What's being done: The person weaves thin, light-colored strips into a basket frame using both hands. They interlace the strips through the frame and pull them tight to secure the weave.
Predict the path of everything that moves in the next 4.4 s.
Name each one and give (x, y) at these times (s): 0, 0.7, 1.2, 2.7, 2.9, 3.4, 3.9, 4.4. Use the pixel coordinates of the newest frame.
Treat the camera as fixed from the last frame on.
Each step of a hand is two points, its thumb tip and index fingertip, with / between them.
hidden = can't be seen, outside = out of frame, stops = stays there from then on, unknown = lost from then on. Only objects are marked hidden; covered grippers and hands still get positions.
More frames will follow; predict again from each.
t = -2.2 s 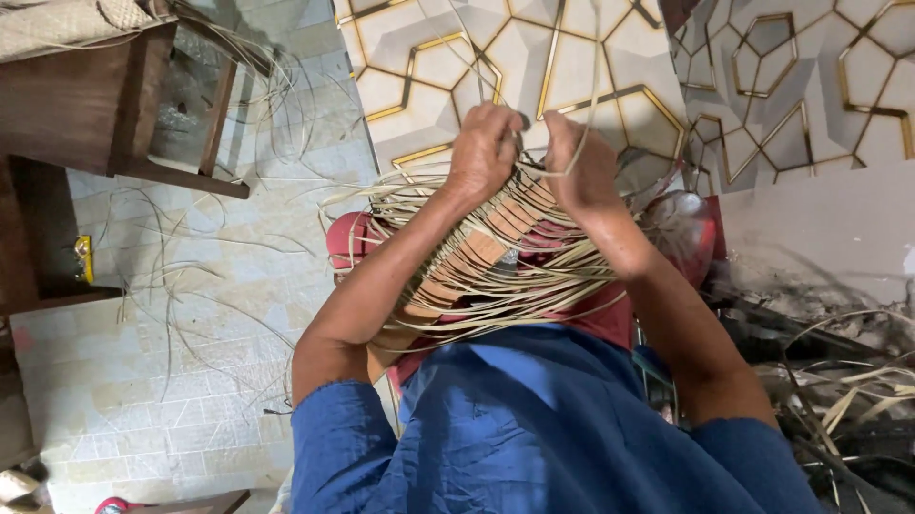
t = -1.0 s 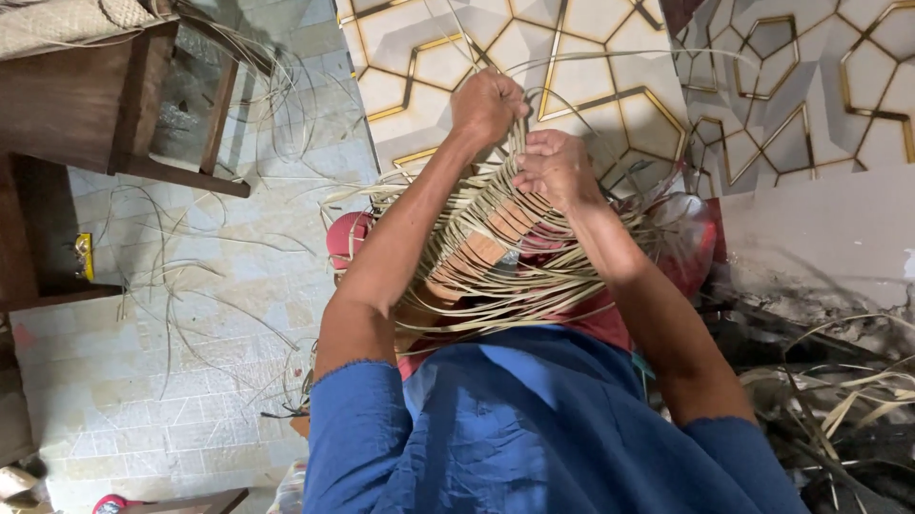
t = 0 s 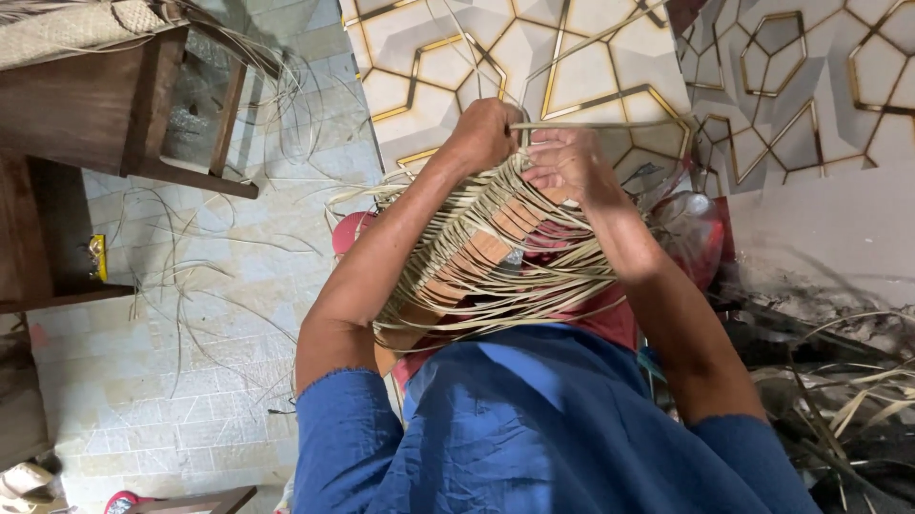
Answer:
left hand: (517, 144)/(520, 145) (518, 156)/(525, 151) (510, 171)/(508, 170) (519, 150)/(518, 153) (513, 146)/(518, 154) (512, 150)/(515, 155) (510, 150)/(508, 156) (517, 147)/(511, 153)
right hand: (529, 159)/(533, 137) (523, 152)/(532, 134) (526, 151)/(532, 131) (521, 152)/(538, 127) (533, 168)/(533, 169) (527, 174)/(521, 170) (581, 36)/(565, 8) (517, 137)/(521, 108)

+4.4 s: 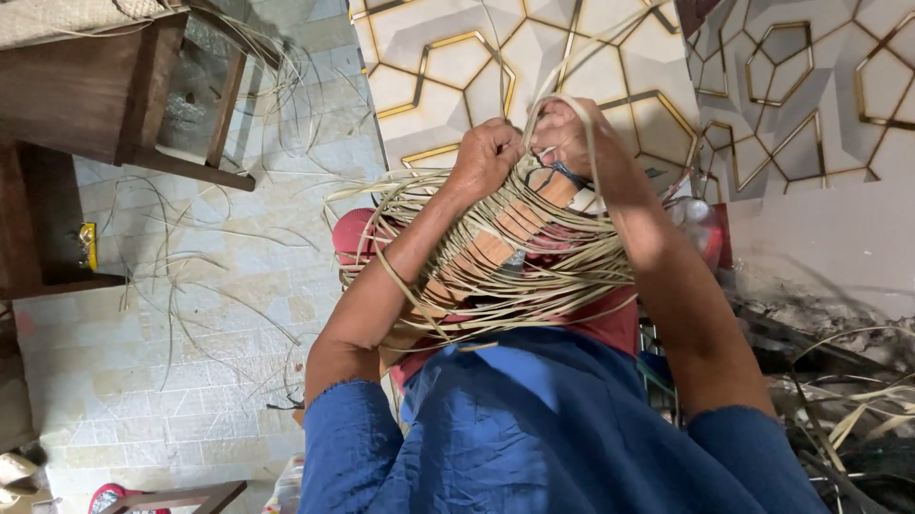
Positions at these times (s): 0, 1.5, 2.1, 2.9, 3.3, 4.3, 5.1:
left hand: (524, 150)/(518, 155) (525, 146)/(518, 158) (524, 147)/(523, 153) (333, 88)/(337, 77) (447, 137)/(454, 133) (444, 211)/(443, 206) (446, 216)/(447, 211)
right hand: (525, 139)/(529, 110) (515, 156)/(525, 142) (538, 145)/(554, 139) (524, 169)/(535, 139) (523, 168)/(532, 136) (527, 165)/(533, 145) (540, 185)/(542, 184)

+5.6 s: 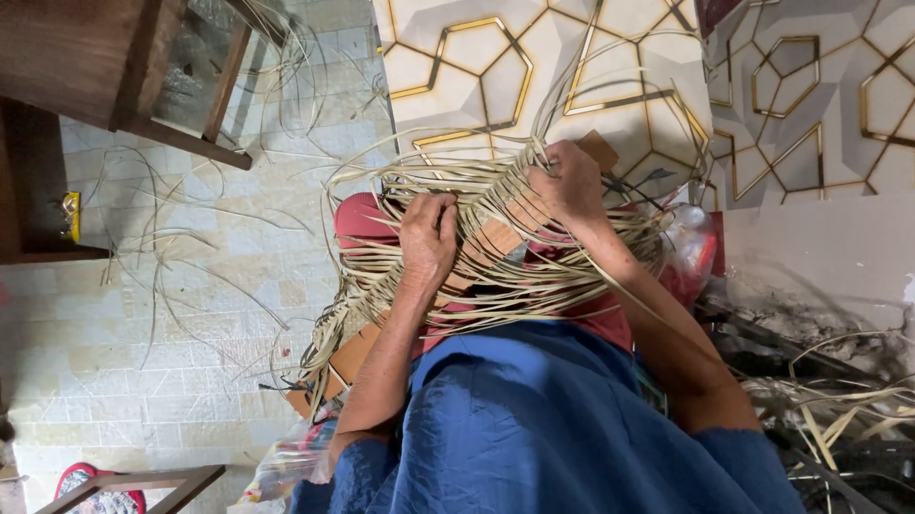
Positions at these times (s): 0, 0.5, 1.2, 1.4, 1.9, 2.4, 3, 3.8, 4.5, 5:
left hand: (453, 206)/(454, 201) (474, 188)/(479, 184) (515, 169)/(512, 168) (512, 168)/(512, 167) (511, 168)/(500, 172) (506, 166)/(507, 165) (500, 169)/(507, 160) (502, 180)/(496, 164) (526, 181)/(537, 143) (585, 94)/(586, 99)
right hand: (525, 169)/(542, 159) (521, 172)/(539, 183) (528, 193)/(555, 194) (533, 179)/(548, 197) (544, 189)/(562, 198) (542, 209)/(552, 211) (560, 227)/(564, 234) (559, 222)/(563, 223) (558, 224)/(562, 225) (633, 192)/(581, 192)

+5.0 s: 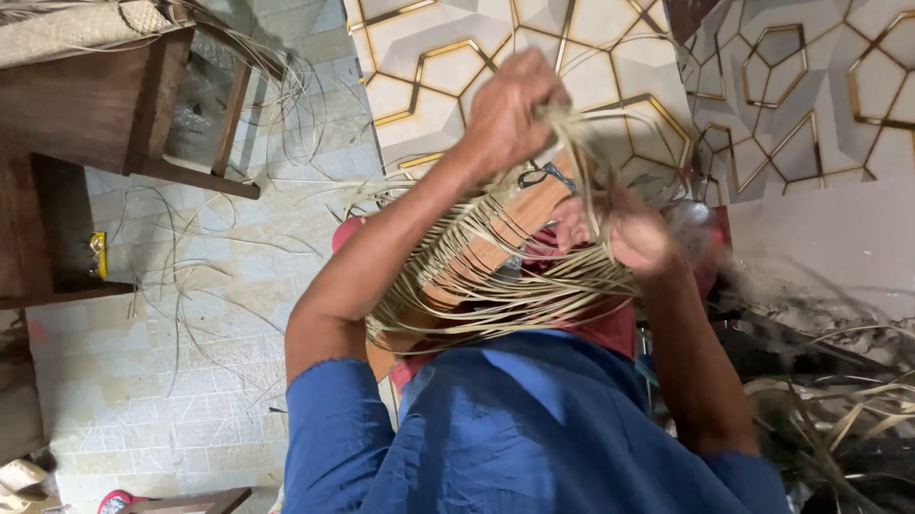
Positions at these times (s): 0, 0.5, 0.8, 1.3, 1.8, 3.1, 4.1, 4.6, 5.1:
left hand: (554, 103)/(556, 108) (445, 20)/outside (482, 155)/(465, 162) (482, 188)/(478, 186) (477, 187)/(482, 189) (483, 176)/(482, 185) (484, 186)/(476, 177) (490, 180)/(477, 180) (478, 170)/(470, 181)
right hand: (606, 196)/(557, 199) (666, 191)/(637, 204) (599, 191)/(595, 182) (510, 176)/(510, 168) (491, 154)/(489, 150) (488, 192)/(488, 185) (491, 168)/(478, 163) (484, 176)/(484, 170) (481, 179)/(480, 170)

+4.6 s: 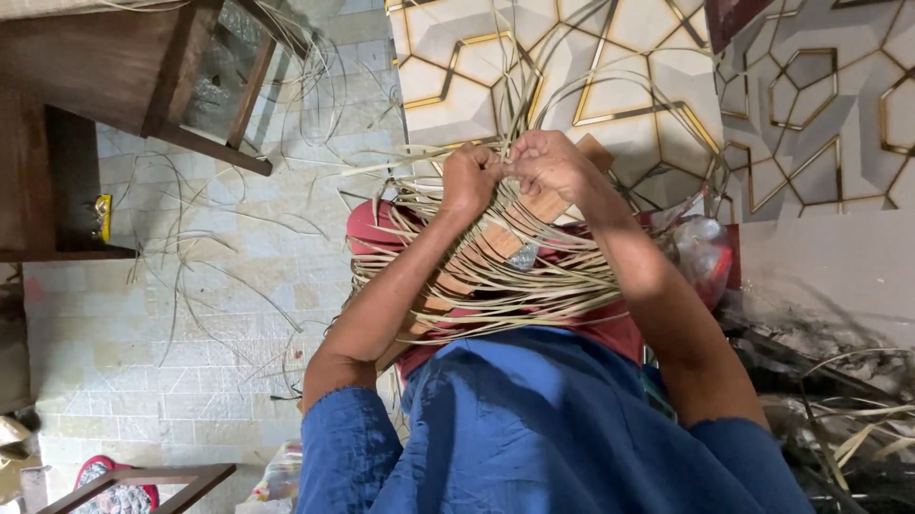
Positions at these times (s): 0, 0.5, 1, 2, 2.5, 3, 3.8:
left hand: (512, 173)/(499, 171) (502, 161)/(492, 172) (499, 150)/(498, 154) (331, 151)/(287, 147) (455, 181)/(465, 125) (503, 206)/(539, 181) (436, 160)/(435, 151)
right hand: (509, 167)/(509, 161) (507, 169)/(506, 160) (507, 168)/(506, 158) (482, 156)/(478, 155) (489, 149)/(479, 152) (502, 188)/(500, 183) (556, 85)/(539, 81)

